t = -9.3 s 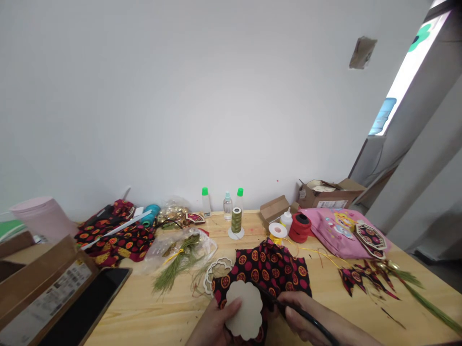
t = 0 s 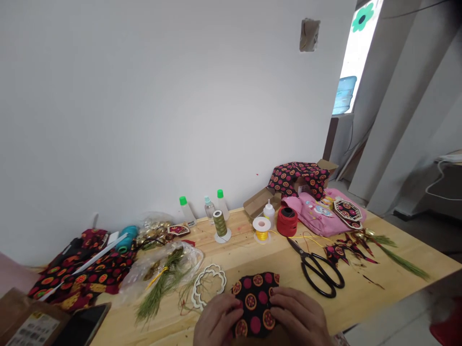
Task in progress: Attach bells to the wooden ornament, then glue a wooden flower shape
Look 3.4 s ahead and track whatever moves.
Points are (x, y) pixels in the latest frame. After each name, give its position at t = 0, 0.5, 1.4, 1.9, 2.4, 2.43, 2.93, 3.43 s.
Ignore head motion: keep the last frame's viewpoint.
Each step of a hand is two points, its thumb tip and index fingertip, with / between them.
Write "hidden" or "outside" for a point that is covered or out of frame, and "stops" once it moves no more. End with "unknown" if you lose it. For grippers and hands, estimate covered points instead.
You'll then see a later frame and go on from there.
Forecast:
small patterned fabric piece: (256, 304) (259, 290) (239, 293) (260, 292) (254, 276) (252, 274) (255, 275) (255, 281)
right hand: (279, 319)/(269, 314) (277, 300)/(269, 299) (269, 289)/(265, 281) (281, 298)/(275, 304) (274, 269)/(266, 271) (273, 267)/(266, 268) stops

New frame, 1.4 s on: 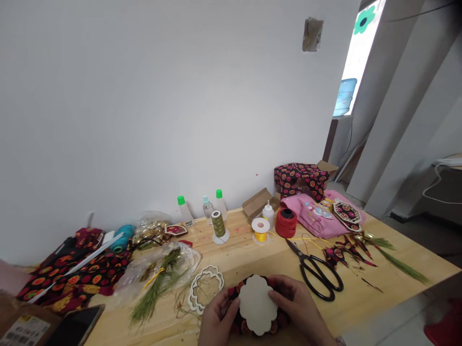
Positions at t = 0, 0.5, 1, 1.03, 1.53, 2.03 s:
small patterned fabric piece: (238, 297) (258, 296) (252, 279) (250, 277) (253, 277) (253, 284)
left hand: (241, 299)/(243, 289) (237, 303)/(249, 307) (239, 294)/(245, 290) (238, 292)/(244, 287) (236, 284)/(242, 282) (237, 280)/(241, 277)
right hand: (268, 293)/(264, 284) (280, 302)/(274, 308) (273, 272)/(265, 274) (272, 270)/(265, 271) (272, 270)/(265, 266) (271, 269)/(266, 270)

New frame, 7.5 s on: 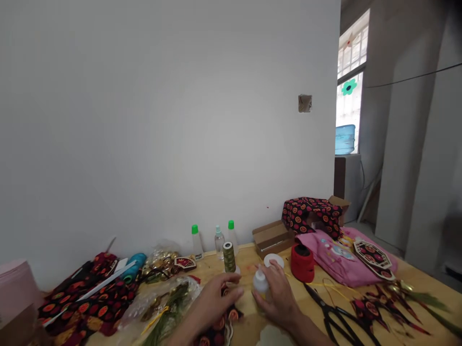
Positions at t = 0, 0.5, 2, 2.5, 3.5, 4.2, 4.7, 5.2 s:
solid wooden flower shape: (276, 338) (276, 338) (265, 335) (264, 336) (264, 341) stops
small patterned fabric piece: (219, 327) outside hidden (241, 320) (238, 321) (238, 321) hidden hidden
white glue bottle with yellow label: (261, 284) (257, 289) (269, 278) (266, 281) (238, 291) (278, 260) stops
left hand: (241, 290)/(241, 278) outside outside/(254, 311) (254, 328)/(249, 305) (236, 294)/(232, 291) outside/(256, 299) outside/(261, 310) outside/(265, 305)
right hand: (258, 289)/(257, 267) (254, 296)/(252, 271) (261, 292)/(263, 254) (258, 299)/(259, 261) (246, 309)/(244, 287) (286, 249)/(274, 252) (279, 253)/(273, 257) (282, 252)/(275, 254)

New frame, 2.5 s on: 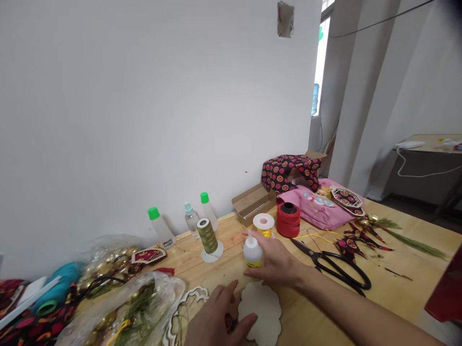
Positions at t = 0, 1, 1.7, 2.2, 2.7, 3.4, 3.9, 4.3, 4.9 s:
solid wooden flower shape: (260, 313) (260, 317) (260, 317) (261, 314) (263, 316) (246, 308) (246, 307) (245, 308) (244, 311)
small patterned fabric piece: (230, 320) outside outside hidden hidden hidden hidden hidden hidden
white glue bottle with yellow label: (253, 253) (221, 280) (266, 227) (261, 228) (265, 229) (261, 237) (257, 250) (261, 248) (254, 246)
left hand: (246, 310)/(237, 282) (218, 289)/(213, 282) (251, 336)/(245, 276) (255, 345)/(251, 283) outside/(255, 279) (233, 325)/(226, 287) (243, 339)/(235, 305) (247, 340)/(236, 304) (243, 345)/(230, 312)
right hand: (248, 276)/(243, 234) (236, 301)/(228, 271) (273, 212)/(260, 219) (266, 219)/(260, 226) (270, 217)/(262, 222) (258, 235)/(258, 235) (245, 265)/(253, 254) (248, 257)/(254, 247) (241, 248)/(252, 240)

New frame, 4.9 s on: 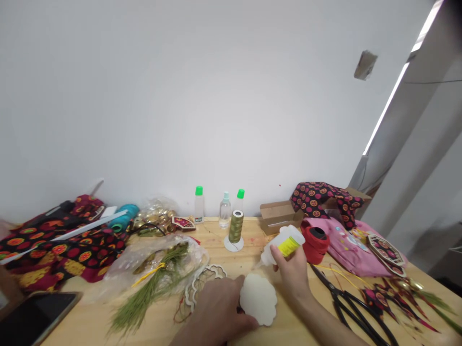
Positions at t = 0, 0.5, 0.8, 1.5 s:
white glue bottle with yellow label: (282, 247) (277, 246) (275, 247) (270, 249)
right hand: (271, 244)/(280, 242) (266, 244)/(275, 239) (263, 247)/(272, 239) (259, 252)/(267, 245)

